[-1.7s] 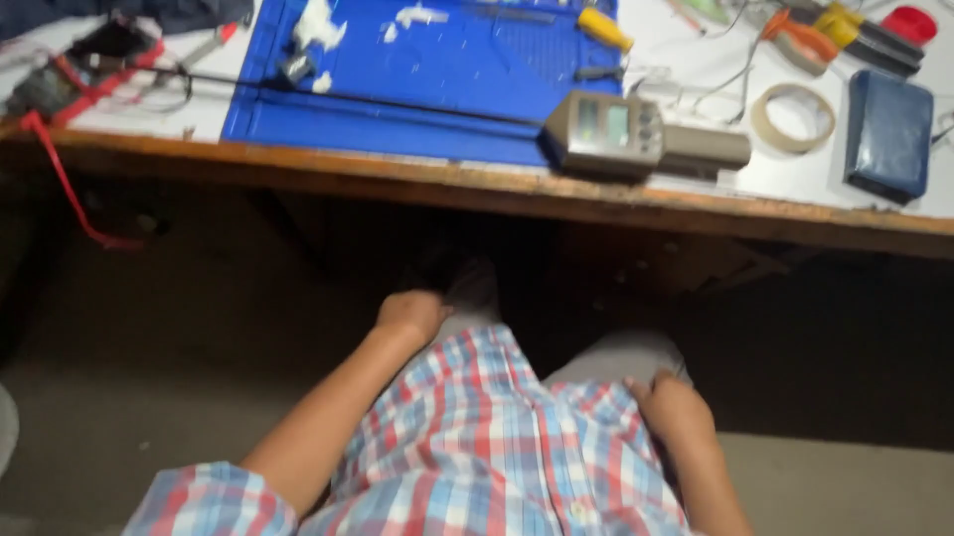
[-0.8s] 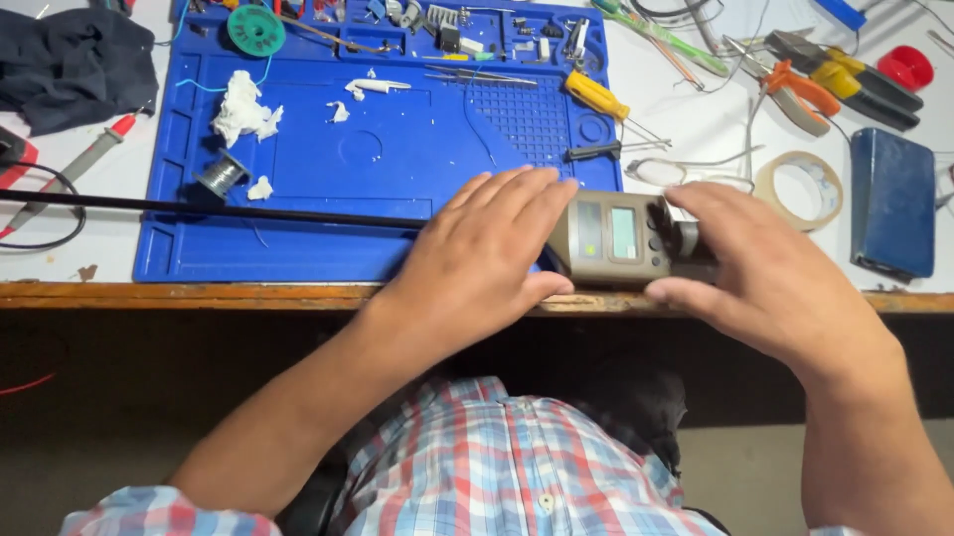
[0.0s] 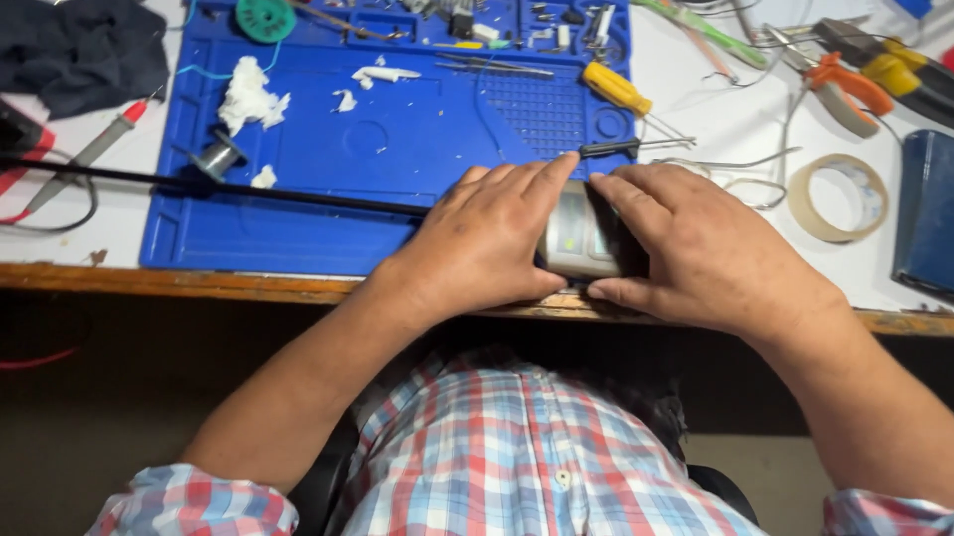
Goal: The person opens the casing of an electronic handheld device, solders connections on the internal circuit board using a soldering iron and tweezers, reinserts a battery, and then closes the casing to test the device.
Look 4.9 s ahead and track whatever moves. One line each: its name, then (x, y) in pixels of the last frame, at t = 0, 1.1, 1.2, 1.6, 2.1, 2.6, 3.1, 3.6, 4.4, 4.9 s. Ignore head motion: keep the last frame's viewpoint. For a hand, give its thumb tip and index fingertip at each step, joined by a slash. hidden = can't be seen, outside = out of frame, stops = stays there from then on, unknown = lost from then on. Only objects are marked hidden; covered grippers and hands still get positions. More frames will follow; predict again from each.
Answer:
taupe front casing half with display: (589, 231) hidden hidden hidden hidden hidden hidden hidden (554, 292) (607, 269)
taupe back casing half with main circuit board: (584, 280) (598, 251) (592, 251) (566, 244) (567, 247) (570, 246) (571, 241) (571, 241) (577, 238) (610, 204)
long black probe rod: (238, 191) (216, 188) (220, 190) (212, 201) (213, 206) (222, 204) (218, 201) (220, 200) (222, 205) (263, 217)
left hand: (563, 288)/(574, 155) (564, 204)/(532, 194) (562, 205)/(529, 199) (533, 296)/(547, 167) (541, 301)/(546, 169) (536, 300)/(525, 206) (539, 293)/(553, 156) (545, 290)/(555, 162) (528, 289)/(549, 161) (558, 254)/(576, 151)
right hand: (595, 296)/(598, 174) (617, 224)/(608, 199) (614, 234)/(605, 195) (569, 299)/(558, 177) (571, 299)/(566, 194) (575, 300)/(580, 213) (577, 296)/(583, 209) (577, 295)/(586, 210) (583, 294)/(595, 212) (622, 243)/(607, 163)

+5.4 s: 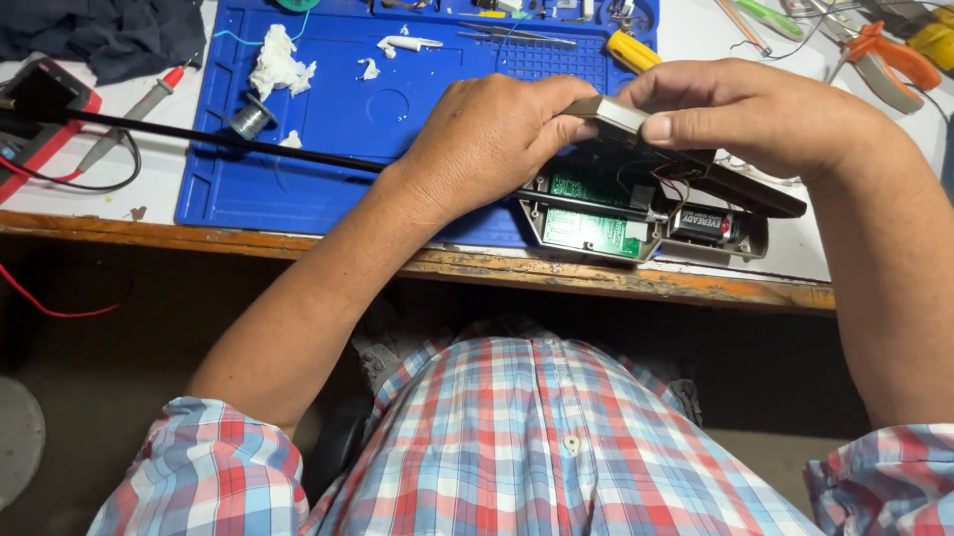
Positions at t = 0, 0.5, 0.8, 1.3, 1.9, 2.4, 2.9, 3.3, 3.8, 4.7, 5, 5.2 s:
taupe front casing half with display: (626, 223) (626, 223) (626, 223) (631, 225) (633, 230) (645, 223) (625, 107) (626, 98) (605, 147) (601, 78) (578, 79) (578, 79)
taupe back casing half with main circuit board: (663, 149) (658, 147) (653, 145) (656, 143) (668, 145) (696, 256) (619, 213) (611, 213) (602, 229) (598, 225) (662, 242) (593, 218)
long black probe rod: (291, 152) (291, 152) (291, 152) (309, 163) (304, 172) (254, 169) (259, 100) (247, 76) (305, 114) (324, 111) stops
black Eveready 9V battery: (701, 225) (701, 225) (701, 225) (701, 225) (701, 225) (695, 223) (688, 221) (679, 226) (679, 226) (679, 226) (675, 229) (675, 236)
left hand: (593, 128)/(594, 110) (583, 125)/(556, 129) (548, 157)/(540, 107) (532, 266)/(543, 174) (534, 262)/(536, 188) (539, 213)/(470, 229) (535, 72)/(476, 133) (535, 88)/(482, 140) (526, 87)/(468, 103) (557, 105)/(508, 115) (661, 257)/(634, 214) (657, 272)/(644, 225)
right hand: (650, 135)/(613, 130) (704, 186)/(704, 174) (711, 180)/(698, 178) (712, 178)/(697, 167) (726, 174)/(712, 176) (677, 202)/(653, 229) (708, 188)/(682, 183) (715, 142)/(720, 191) (729, 228)/(733, 204) (714, 257)/(721, 221) (710, 260)/(719, 237) (726, 260)/(719, 236)

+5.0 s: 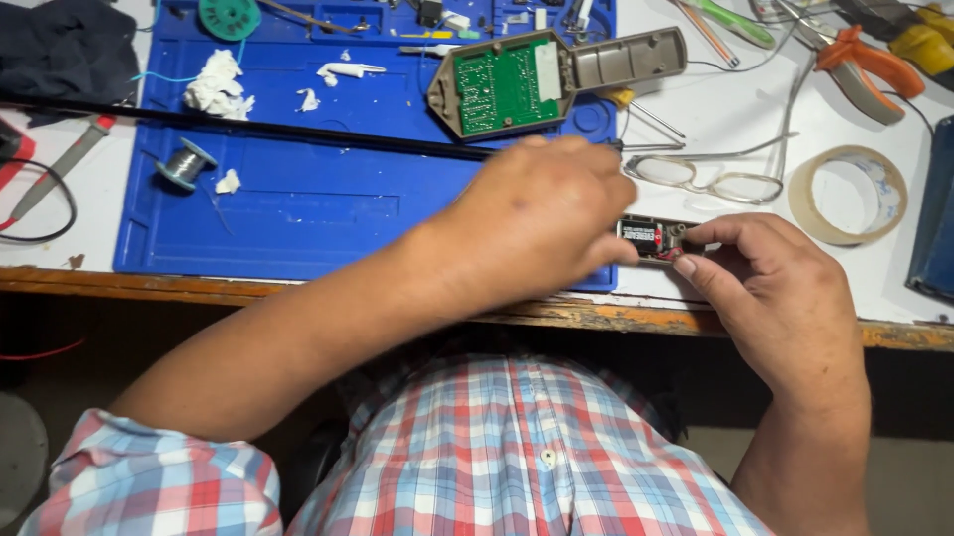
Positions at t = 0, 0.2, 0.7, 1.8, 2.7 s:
taupe back casing half with main circuit board: (634, 246) (561, 223) (561, 228) (578, 244) (578, 244)
black Eveready 9V battery: (641, 235) (646, 239) (640, 242) (599, 210) (611, 210)
left hand: (633, 260)/(606, 216) (633, 274)/(617, 227) (633, 271)/(614, 231) (605, 245)/(578, 220) (528, 197)/(518, 157)
right hand: (685, 262)/(695, 237) (700, 262)/(694, 237) (666, 252)/(665, 243) (725, 276)/(730, 264) (839, 279)/(857, 225)

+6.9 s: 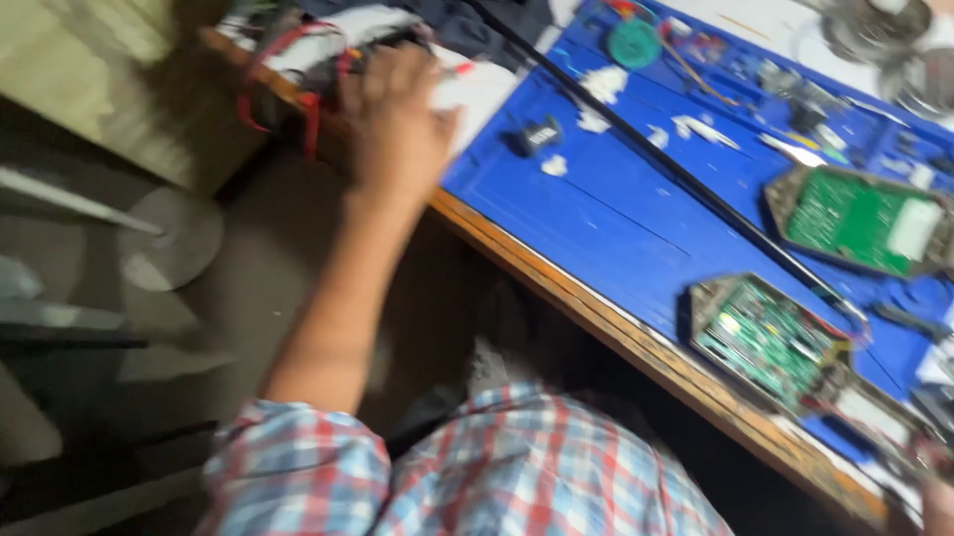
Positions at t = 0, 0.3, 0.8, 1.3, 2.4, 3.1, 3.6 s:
taupe back casing half with main circuit board: (805, 365) (770, 365) (790, 371) (795, 371) (804, 369) (790, 357) (842, 372)
left hand: (456, 116)/(437, 62) (387, 88)/(372, 45) (702, 385)/(756, 283) (715, 378)/(759, 283) (729, 361)/(755, 274) (726, 334)/(745, 278) (862, 413)/(901, 380)
right hand: (918, 437)/(941, 439) (921, 480)/outside (921, 478)/outside (924, 478)/outside outside outside outside

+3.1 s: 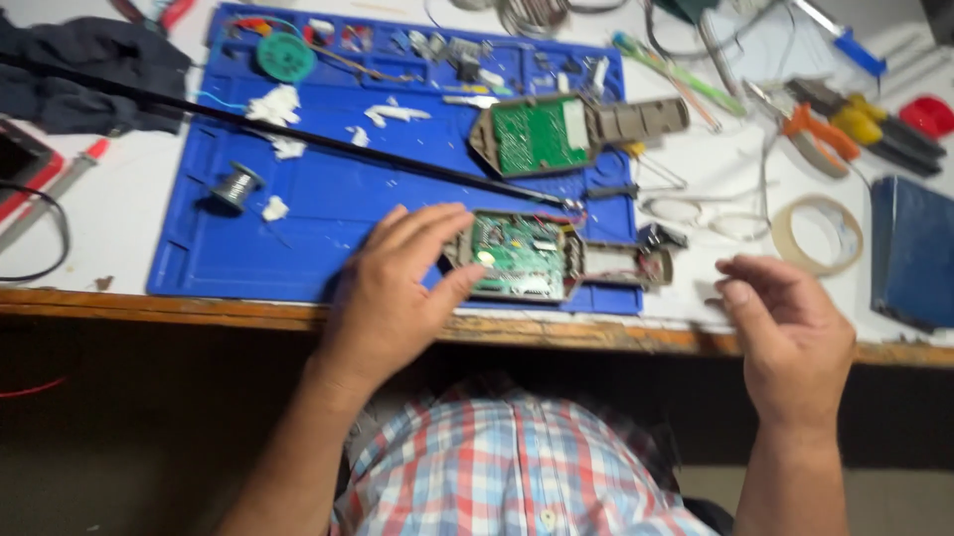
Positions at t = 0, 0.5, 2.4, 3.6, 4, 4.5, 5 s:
taupe back casing half with main circuit board: (549, 259) (588, 250) (651, 184) (629, 209) (636, 202) stops
blue and yellow soldering iron: hidden hidden hidden (752, 182) (727, 180) (791, 189) (803, 192)
left hand: (484, 270)/(472, 215) (597, 276)/(605, 236) (574, 167)/(569, 160) (557, 199)/(558, 194) (341, 165)/(336, 166) outside (544, 26)/(561, 42)
right hand: (731, 284)/(736, 261) (689, 257)/(689, 226) unknown

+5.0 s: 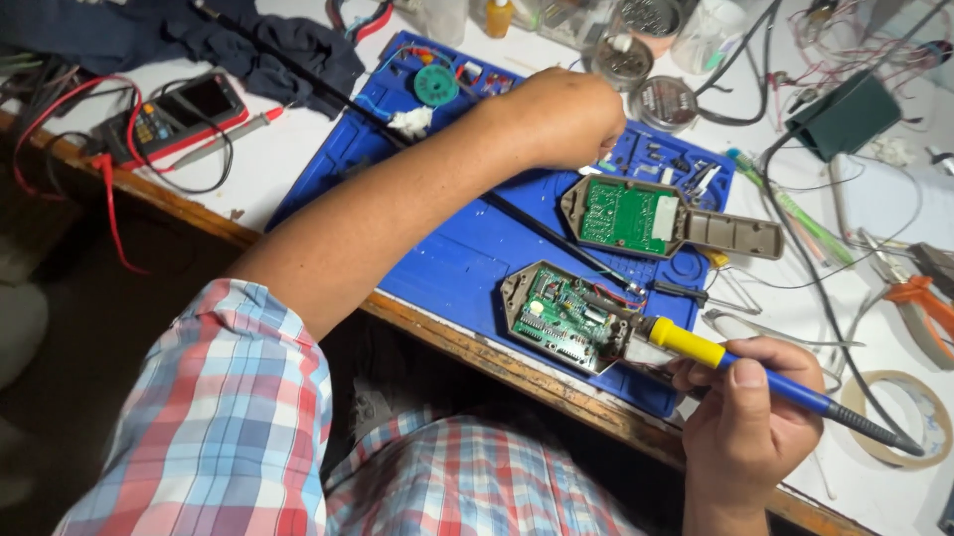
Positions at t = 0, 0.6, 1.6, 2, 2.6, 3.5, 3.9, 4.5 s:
blue and yellow soldering iron: (738, 365) (741, 358) (720, 335) (703, 319) (685, 306) stops
metal tweezers: hidden hidden (565, 194) (522, 252) (509, 260) (521, 275) (523, 292) (524, 314)
left hand: (576, 137)/(590, 154) (573, 157)/(577, 158) (593, 226)/(588, 217) (552, 265)/(534, 257) (540, 263)/(521, 251) (549, 273)/(535, 265) (553, 278)/(538, 273) (550, 286)/(552, 284)
right hand: (744, 361)/(739, 350) (748, 356)/(742, 344) (727, 329)/(726, 320) (707, 308)/(703, 301) (685, 297)/(681, 289) (680, 305)/(672, 297) stops

